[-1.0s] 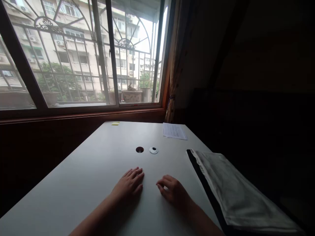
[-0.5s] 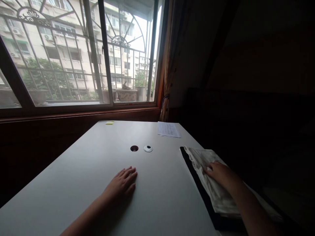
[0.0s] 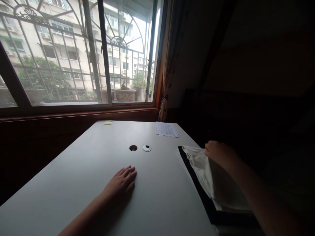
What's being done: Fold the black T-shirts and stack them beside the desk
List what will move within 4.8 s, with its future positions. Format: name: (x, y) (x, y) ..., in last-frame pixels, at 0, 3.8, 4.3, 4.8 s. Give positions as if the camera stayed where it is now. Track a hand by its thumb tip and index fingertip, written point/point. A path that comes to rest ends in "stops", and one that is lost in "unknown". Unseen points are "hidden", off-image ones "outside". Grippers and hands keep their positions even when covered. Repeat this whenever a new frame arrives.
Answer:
off-white T-shirt: (217, 177) hidden (139, 171) (135, 168)

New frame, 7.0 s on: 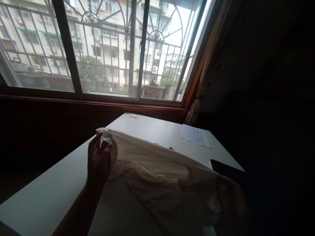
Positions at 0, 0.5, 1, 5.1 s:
off-white T-shirt: (157, 180) (156, 181) (157, 183) (92, 153)
left hand: (112, 144)/(104, 135) (143, 175)/(150, 172) (140, 169)/(143, 169) (92, 140)/(86, 132)
right hand: (219, 182)/(217, 178) (177, 190)/(172, 184) (175, 207)/(171, 210) (168, 203)/(161, 200)

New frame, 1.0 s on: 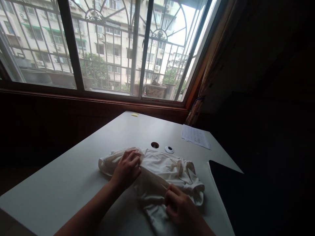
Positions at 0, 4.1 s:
off-white T-shirt: (155, 180) (92, 149)
left hand: (139, 166)/(141, 166) (93, 137)/(87, 129)
right hand: (171, 205)/(167, 208) (164, 200)/(157, 197)

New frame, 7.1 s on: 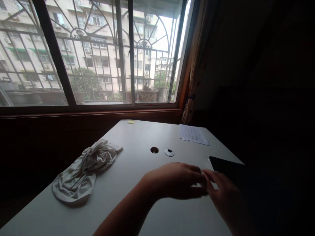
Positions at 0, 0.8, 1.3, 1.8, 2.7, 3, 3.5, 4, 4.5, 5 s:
black T-shirt: (244, 184) (256, 204) (232, 204) (193, 205) (149, 178) (151, 180) (145, 183) (160, 172) (162, 186) (163, 187)
left hand: (206, 195)/(208, 195) (140, 178)/(144, 180) (152, 199)/(162, 184) (141, 176)/(146, 177) (136, 170)/(139, 158) (135, 174)/(138, 172) (114, 153)/(115, 152) (128, 179)/(133, 173) (144, 222)/(153, 218) (138, 179)/(144, 164)

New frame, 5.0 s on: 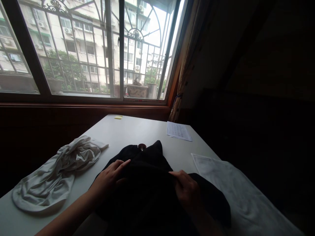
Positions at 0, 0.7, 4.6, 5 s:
black T-shirt: (150, 190) (137, 191) (81, 157) (75, 156)
left hand: (123, 178)/(131, 162) (100, 164)/(105, 159) (81, 148)/(84, 141) (65, 134)/(73, 127)
right hand: (175, 180)/(168, 177) (159, 198)/(153, 188) (161, 189)/(157, 189) (164, 187)/(159, 187)

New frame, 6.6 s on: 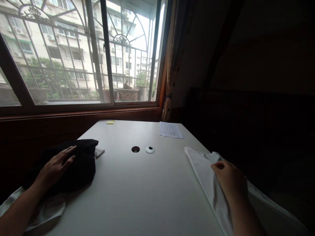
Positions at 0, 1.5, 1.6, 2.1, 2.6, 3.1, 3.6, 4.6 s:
white shirt: (229, 191) (151, 193) (151, 193) (138, 192) (137, 190) (137, 185) (134, 188) (136, 182)
left hand: (71, 157)/(74, 147) (120, 189)/(125, 191) (117, 195)/(119, 198) (123, 187)/(127, 184) (113, 179)/(112, 184) (96, 170)/(99, 169) (117, 186)/(123, 178) (78, 154)/(75, 154)
right hand: (214, 165)/(215, 166) (170, 179)/(165, 177) (170, 179)/(167, 179) (152, 191)/(154, 189) (175, 172)/(177, 171) (186, 171)/(186, 174) (158, 194)/(154, 183) (187, 171)/(188, 172)

